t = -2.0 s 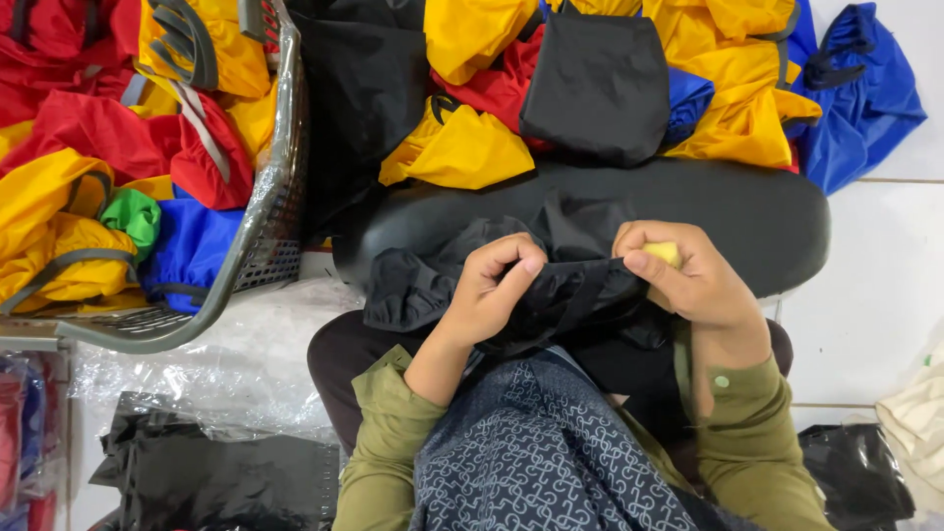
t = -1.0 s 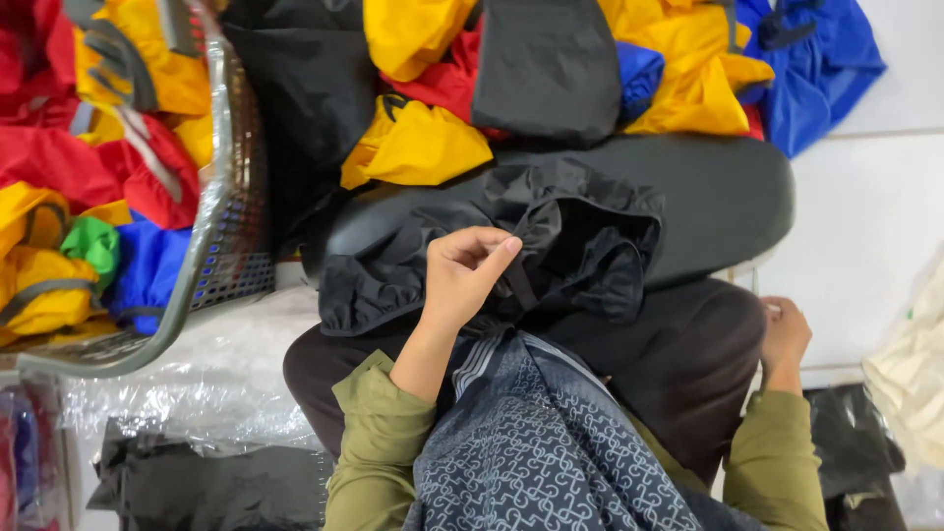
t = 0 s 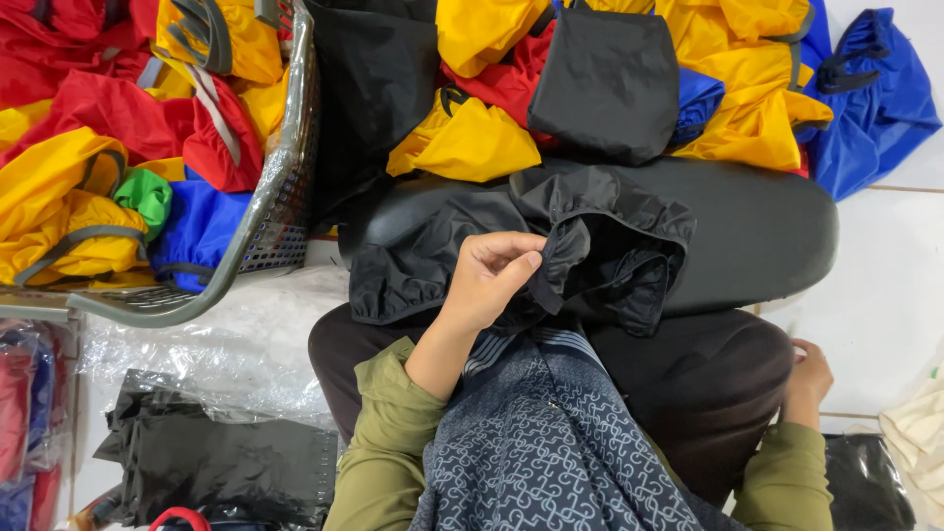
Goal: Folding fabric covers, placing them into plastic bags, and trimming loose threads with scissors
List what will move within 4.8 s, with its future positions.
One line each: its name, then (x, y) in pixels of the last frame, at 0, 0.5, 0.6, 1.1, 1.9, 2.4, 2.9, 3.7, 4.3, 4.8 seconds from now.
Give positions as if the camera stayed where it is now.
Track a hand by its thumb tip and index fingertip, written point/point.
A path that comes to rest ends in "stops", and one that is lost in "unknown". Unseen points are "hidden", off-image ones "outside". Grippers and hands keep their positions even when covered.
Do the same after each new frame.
black fabric cover with elastic edge: (538, 246) (540, 248) (535, 248) (528, 254) (516, 245) (521, 246) (515, 240) (516, 246) (508, 252) (565, 248)
black-handled scissors: hidden (786, 239) (711, 225) (638, 219) (613, 263) (605, 272) (604, 267) (657, 262) (634, 295) (789, 236)
left hand: (539, 255)/(552, 250) (536, 227)/(531, 223) (536, 229)/(534, 222) (535, 238)/(536, 245) (552, 247)/(546, 239) (556, 254)/(553, 242) (556, 253)/(552, 244) (550, 253)/(544, 245) (561, 276)/(558, 255) (544, 344)/(544, 337)
right hand: (795, 355)/(794, 343) (771, 250)/(787, 226) (711, 227)/(705, 197) (604, 244)/(616, 209) (591, 285)/(617, 245) (601, 278)/(612, 251) (606, 274)/(611, 244) (615, 281)/(658, 227) (576, 291)/(611, 255) (790, 255)/(805, 222)

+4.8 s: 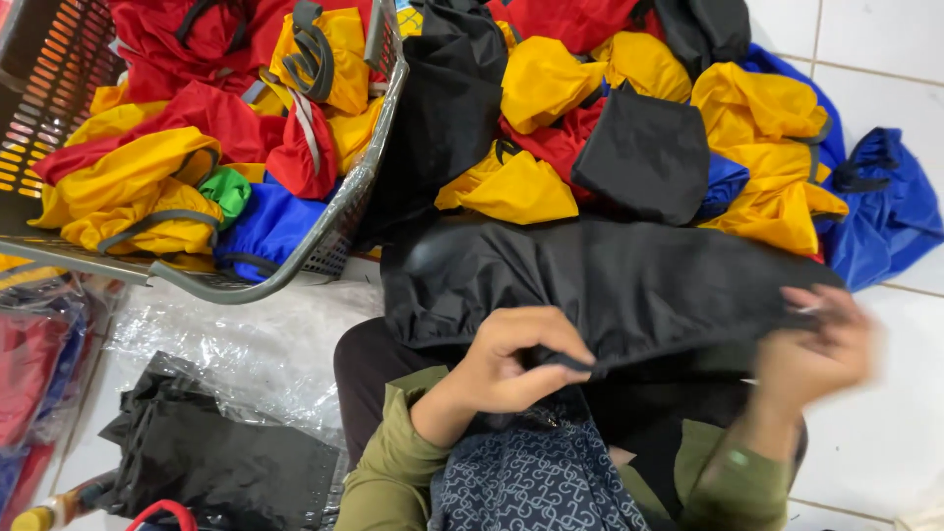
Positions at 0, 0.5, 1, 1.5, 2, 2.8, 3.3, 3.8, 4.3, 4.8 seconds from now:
black fabric cover with elastic edge: (597, 292) (601, 256) (602, 286) (649, 270) (586, 288) (594, 312) (605, 296) (679, 310) (736, 296) (656, 302)
black-handled scissors: (804, 313) (692, 334) (746, 240) (913, 270) (668, 337) (755, 302) (781, 309) (792, 359) (838, 311) (796, 286)
left hand: (581, 366)/(582, 359) (617, 318)/(617, 288) (528, 279)/(525, 298) (464, 297)/(471, 315) (636, 374)/(638, 338) (495, 260)/(502, 288) (454, 251)/(445, 294) (641, 331)/(638, 274) (720, 323)/(722, 290) (606, 240)/(610, 257)
right hand: (804, 331)/(819, 301) (665, 321)/(694, 300) (697, 257)/(716, 225) (856, 245)/(910, 227) (625, 354)/(646, 308) (700, 313)/(719, 293) (752, 309)/(780, 292) (738, 350)/(763, 328) (781, 308)/(811, 284) (732, 290)/(760, 272)

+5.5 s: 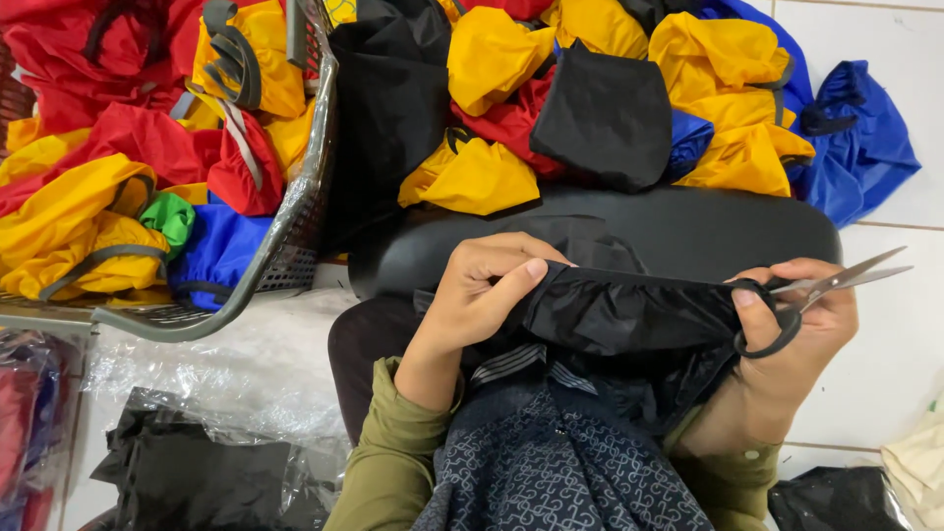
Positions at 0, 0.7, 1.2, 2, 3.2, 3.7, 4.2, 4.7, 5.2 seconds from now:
black fabric cover with elastic edge: (612, 310) (603, 293) (530, 262) (574, 272) (527, 263) (531, 262) (541, 256) (657, 299) (599, 273)
black-handled scissors: (808, 295) (782, 302) (690, 305) (777, 314) (725, 332) (795, 304) (704, 311) outside (722, 329)
left hand: (544, 262)/(565, 281) (478, 209)/(484, 237) (649, 312)/(654, 274) (574, 267)/(585, 262) (637, 335)/(639, 329) (621, 311)/(626, 309) (628, 314)/(630, 313) (448, 249)/(458, 264) (611, 295)/(629, 276)
right hand: (740, 285)/(783, 274) (730, 287)/(773, 277) (645, 298)/(682, 270) (704, 312)/(749, 292) (652, 322)/(685, 299) (742, 274)/(784, 276) (664, 292)/(714, 301) (880, 301)/outside (646, 320)/(706, 299)

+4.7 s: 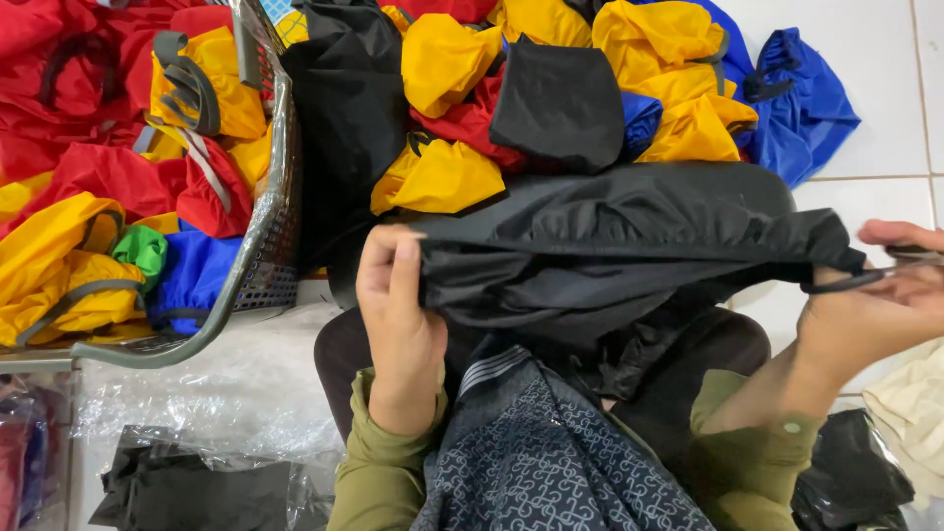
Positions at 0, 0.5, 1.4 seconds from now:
black fabric cover with elastic edge: (612, 265) (557, 249) (515, 253)
black-handled scissors: (900, 265) (676, 286) (611, 282)
left hand: (407, 240)/(419, 254) (570, 268)/(583, 247) (448, 207)/(460, 188)
right hand: (820, 243)/(898, 245) (607, 288)/(659, 261) (581, 263)/(603, 261)

